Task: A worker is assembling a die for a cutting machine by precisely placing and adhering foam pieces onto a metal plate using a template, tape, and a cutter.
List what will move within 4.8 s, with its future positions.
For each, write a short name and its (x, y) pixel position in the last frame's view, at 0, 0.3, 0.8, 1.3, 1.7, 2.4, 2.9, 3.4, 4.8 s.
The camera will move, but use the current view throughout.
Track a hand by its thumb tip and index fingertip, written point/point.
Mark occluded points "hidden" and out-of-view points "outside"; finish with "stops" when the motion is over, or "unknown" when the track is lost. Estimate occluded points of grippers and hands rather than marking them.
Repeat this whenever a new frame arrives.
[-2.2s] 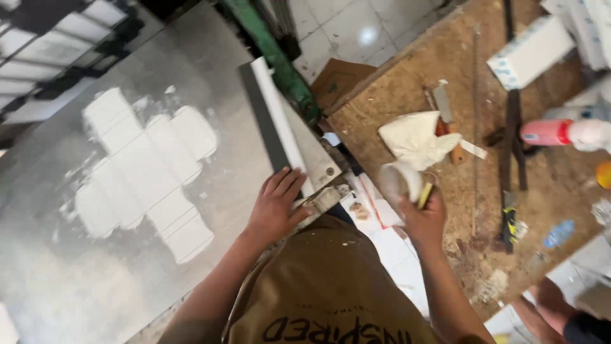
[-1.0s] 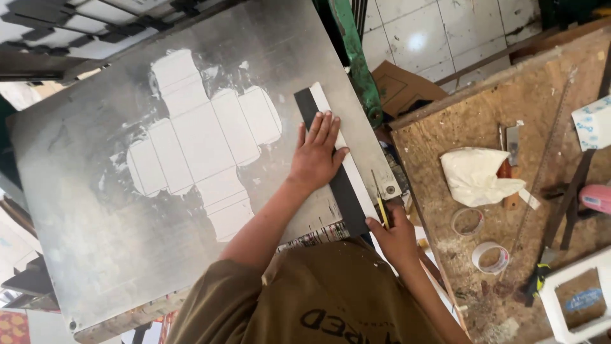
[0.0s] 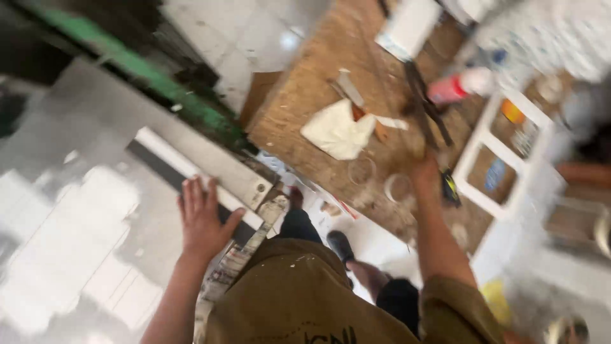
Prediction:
slim yellow cutter knife: (420, 153) (435, 133) (457, 132) (355, 152) (220, 180) (251, 221) (253, 223) (256, 218) (263, 223)
wide black foam strip: (194, 183) (191, 176) (188, 176) (182, 167) (182, 171) (197, 159) stops
dark steel straightedge: (423, 124) (427, 121) (452, 122) (340, 151) (187, 192) (196, 196) (195, 197) (204, 189) (199, 190)
left hand: (243, 208)/(216, 178) (219, 193)/(203, 169) (226, 195)/(202, 173) (207, 186)/(188, 168) (172, 167)/(183, 163) (165, 163)/(151, 166) (176, 170)/(147, 152) (180, 157)/(151, 137) (176, 169)/(142, 146)
right hand: (410, 152)/(424, 146) (426, 146)/(440, 145) (451, 141)/(455, 144) unknown

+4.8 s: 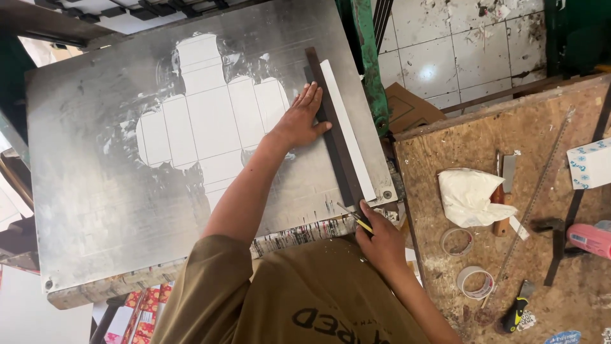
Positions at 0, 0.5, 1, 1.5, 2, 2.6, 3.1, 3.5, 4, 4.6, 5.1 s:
slim yellow cutter knife: (361, 223) (361, 217) (361, 218) (360, 217) (363, 219) (363, 219) (363, 220) (363, 220) (380, 118) (346, 48) (333, 57)
dark steel straightedge: (345, 161) (346, 152) (345, 152) (346, 151) (345, 151) (344, 150) (345, 149) (343, 149) (342, 143) (343, 139) (343, 137)
right hand: (358, 227)/(360, 204) (359, 222)/(362, 195) (359, 224)/(362, 197) (359, 223)/(362, 198) (362, 223)/(364, 198) (361, 224)/(364, 198) (362, 225)/(364, 199) (360, 223)/(365, 199) (377, 135)/(374, 136) (349, 54)/(344, 57) (334, 72)/(335, 49)

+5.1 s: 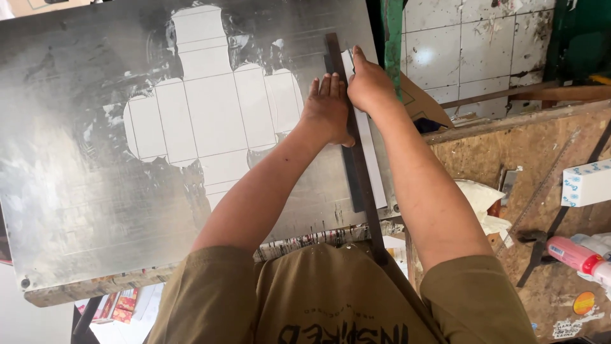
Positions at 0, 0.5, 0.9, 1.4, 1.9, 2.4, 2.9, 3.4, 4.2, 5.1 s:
slim yellow cutter knife: (354, 55) hidden hidden hidden hidden hidden hidden (396, 198) hidden hidden
dark steel straightedge: (356, 146) (357, 148) (357, 147) (357, 150) (357, 154) (358, 159) (358, 159) (356, 155) (354, 144) (358, 151)
right hand: (354, 74)/(357, 46) (344, 81)/(347, 50) (352, 89)/(348, 60) (353, 126)/(356, 91) (367, 180)/(367, 150) (378, 231)/(378, 200) (383, 257)/(383, 223) (393, 222)/(398, 189) (345, 85)/(345, 57) (360, 121)/(354, 82)

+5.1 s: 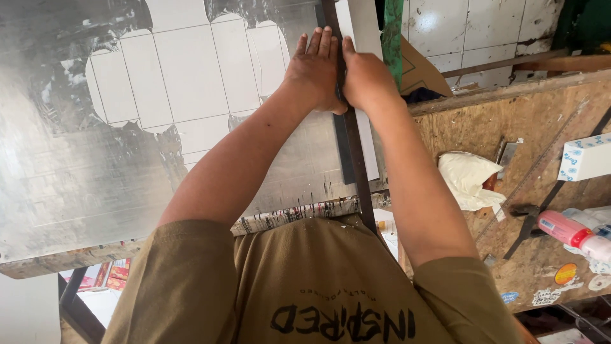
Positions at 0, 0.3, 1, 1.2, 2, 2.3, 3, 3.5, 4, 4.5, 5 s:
right hand: (353, 80)/(348, 34) (357, 109)/(354, 74) (367, 171)/(364, 138) (368, 184)/(366, 150) (377, 226)/(373, 189) (385, 243)/(381, 209) (342, 35)/(343, 1) (351, 63)/(346, 27) (361, 142)/(360, 110) (372, 195)/(369, 162) (400, 240)/(397, 201)

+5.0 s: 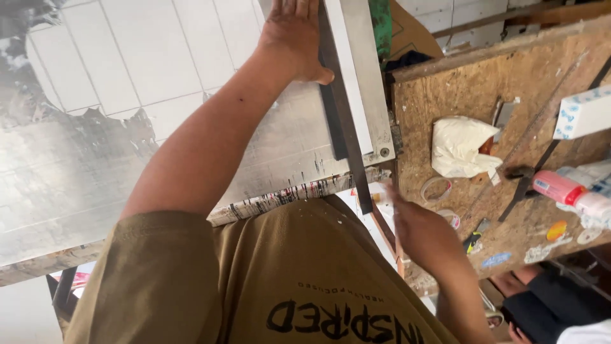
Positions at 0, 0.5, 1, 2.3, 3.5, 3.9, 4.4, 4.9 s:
slim yellow cutter knife: hidden (363, 89) (440, 96) (497, 246) (488, 233) (494, 212) (369, 169) (364, 167)
wide black foam strip: (344, 69) (344, 69) (325, 82) (502, 175) (495, 157) stops
narrow black foam strip with white tape backing: hidden hidden (429, 60) (504, 222) outside (286, 164) (276, 163) (276, 163)
dark steel straightedge: (342, 95) (338, 84) (334, 83) (489, 159) (508, 150) stops
left hand: (332, 82)/outside (329, 80)/outside (334, 66)/outside (520, 160)/(529, 127) outside (360, 148)/(369, 125) (349, 160)/(354, 141) (355, 160)/(359, 144)
right hand: (397, 214)/(393, 173) (345, 109)/(353, 107) (418, 122)/(418, 102) (476, 242)/(486, 237) (482, 229)/(472, 233) (472, 224)/(482, 212) (364, 197)/(371, 164) (361, 199)/(366, 165)

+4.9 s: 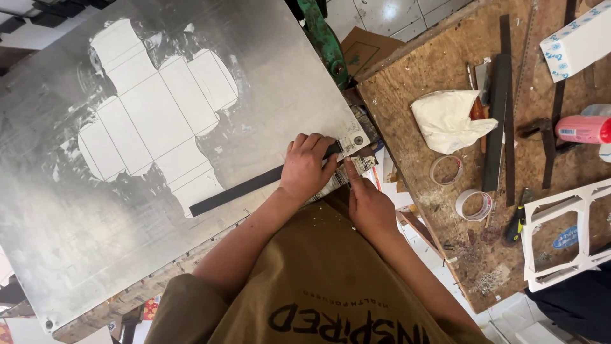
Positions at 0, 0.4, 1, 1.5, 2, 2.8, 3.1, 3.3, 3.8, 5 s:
slim yellow cutter knife: (347, 161) (345, 160) (365, 169) (355, 153) (344, 158) (341, 153) (339, 151) (340, 152) (351, 178) (389, 138)
left hand: (335, 157)/(332, 142) (334, 157)/(329, 143) (333, 156)/(329, 141) (334, 155)/(330, 141) (334, 155)/(331, 141) (333, 155)/(329, 141) (333, 154)/(329, 142) (334, 153)/(328, 142) (335, 153)/(328, 141) (352, 152)/(352, 133)
right hand: (354, 192)/(347, 159) (353, 191)/(348, 160) (368, 187)/(371, 158) (360, 186)/(362, 152) (356, 192)/(348, 159) (354, 186)/(345, 153) (353, 180)/(343, 148) (357, 185)/(345, 152) (366, 202)/(353, 168) (382, 147)/(374, 138)

